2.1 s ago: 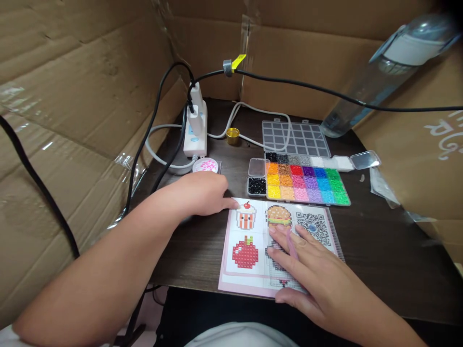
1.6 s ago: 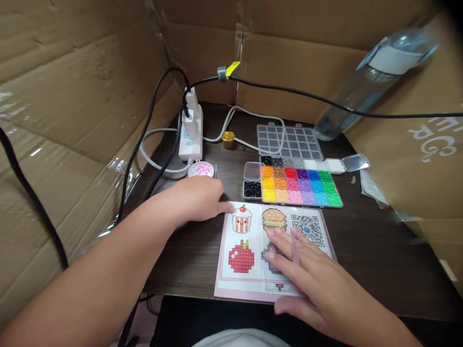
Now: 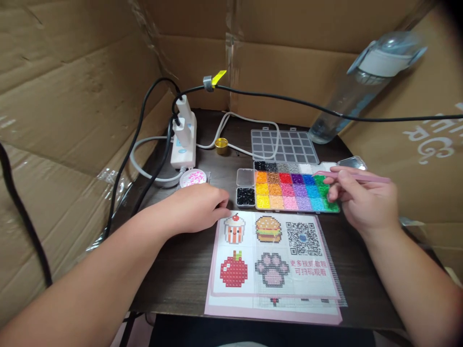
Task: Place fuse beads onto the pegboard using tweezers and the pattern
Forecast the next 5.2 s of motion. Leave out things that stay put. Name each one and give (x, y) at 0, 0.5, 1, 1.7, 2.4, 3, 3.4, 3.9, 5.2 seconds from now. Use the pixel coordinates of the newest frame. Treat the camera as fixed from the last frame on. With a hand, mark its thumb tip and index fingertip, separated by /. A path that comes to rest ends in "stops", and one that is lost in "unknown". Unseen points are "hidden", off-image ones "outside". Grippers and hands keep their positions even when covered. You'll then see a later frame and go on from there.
pink tweezers: (352, 176) (343, 174) (353, 169) (370, 153) (364, 155) (332, 161) (327, 164) (325, 166) (357, 156)
right hand: (336, 172)/(329, 173) (330, 170)/(322, 175) (341, 165)/(331, 170) (353, 147)/(349, 146) (350, 154)/(343, 151) (318, 158)/(311, 160) (312, 160)/(307, 162) (310, 162)/(304, 164) (340, 151)/(335, 151)

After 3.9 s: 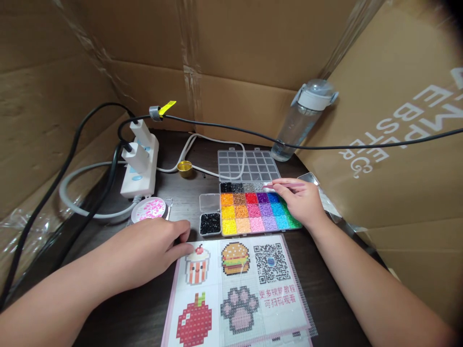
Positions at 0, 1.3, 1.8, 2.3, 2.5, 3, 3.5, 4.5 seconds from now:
pink tweezers: (287, 187) (308, 180) (332, 237) (318, 253) (313, 258) (311, 259) (305, 258) (302, 260)
right hand: (273, 184)/(269, 186) (294, 175)/(291, 175) (317, 230)/(318, 225) unknown

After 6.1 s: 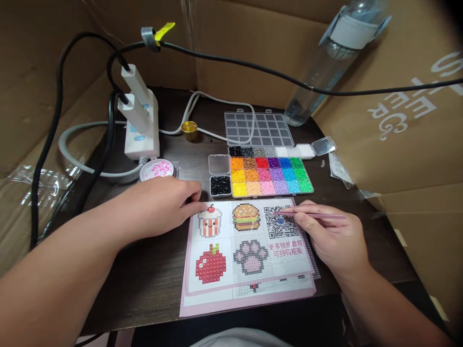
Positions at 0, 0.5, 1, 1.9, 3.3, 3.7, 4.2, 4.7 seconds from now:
pink tweezers: (311, 215) (338, 159) (307, 139) (299, 148) (299, 148) (299, 148) (301, 147) (309, 144)
right hand: (296, 212)/(288, 208) (319, 159)/(312, 160) (293, 136)/(287, 140) (285, 143)/(282, 146) (287, 145)/(282, 147) (286, 145)/(282, 148) (288, 144)/(283, 147) (295, 141)/(290, 144)

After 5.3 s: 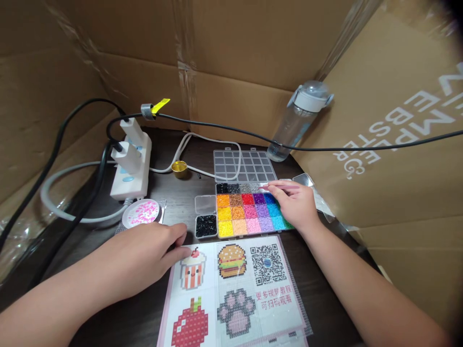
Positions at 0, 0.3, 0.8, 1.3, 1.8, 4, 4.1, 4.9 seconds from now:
pink tweezers: (281, 188) (280, 188) (280, 190) (311, 188) (310, 258) (309, 249) (319, 237) (303, 206)
right hand: (269, 185)/(264, 187) (268, 186)/(264, 187) (269, 186)/(264, 187) (297, 185)/(292, 185) (291, 255)/(284, 250) (294, 251)/(286, 247) (312, 224)/(306, 222) (288, 199)/(289, 197)

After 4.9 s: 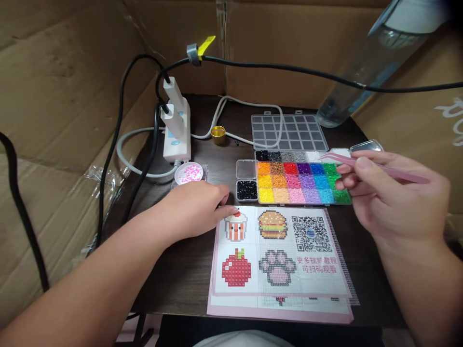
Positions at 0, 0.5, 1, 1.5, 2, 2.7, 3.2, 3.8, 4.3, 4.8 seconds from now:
pink tweezers: (375, 169) (367, 163) (353, 155) (336, 153) (334, 154) (334, 155) (382, 154) (365, 235) (361, 239) (357, 237)
right hand: (352, 160)/(352, 158) (344, 157)/(343, 152) (337, 152)/(331, 151) (320, 152)/(315, 150) (320, 154)/(315, 153) (319, 154)/(315, 154) (358, 147)/(355, 147) (341, 231)/(334, 224) (337, 233)/(331, 228) (336, 230)/(329, 227)

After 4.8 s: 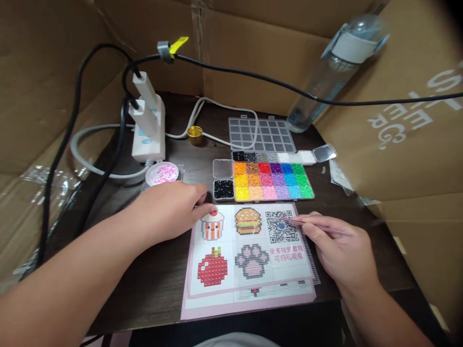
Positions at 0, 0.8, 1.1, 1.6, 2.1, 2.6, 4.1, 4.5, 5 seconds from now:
pink tweezers: (318, 227) (317, 228) (317, 228) (317, 228) (315, 228) (315, 228) (317, 222) (329, 148) (300, 158)
right hand: (303, 223)/(297, 220) (300, 225)/(294, 222) (301, 225)/(294, 223) (301, 224)/(295, 221) (298, 225)/(292, 221) (298, 225)/(292, 221) (305, 221)/(298, 217) (314, 147)/(309, 146) (287, 154)/(283, 154)

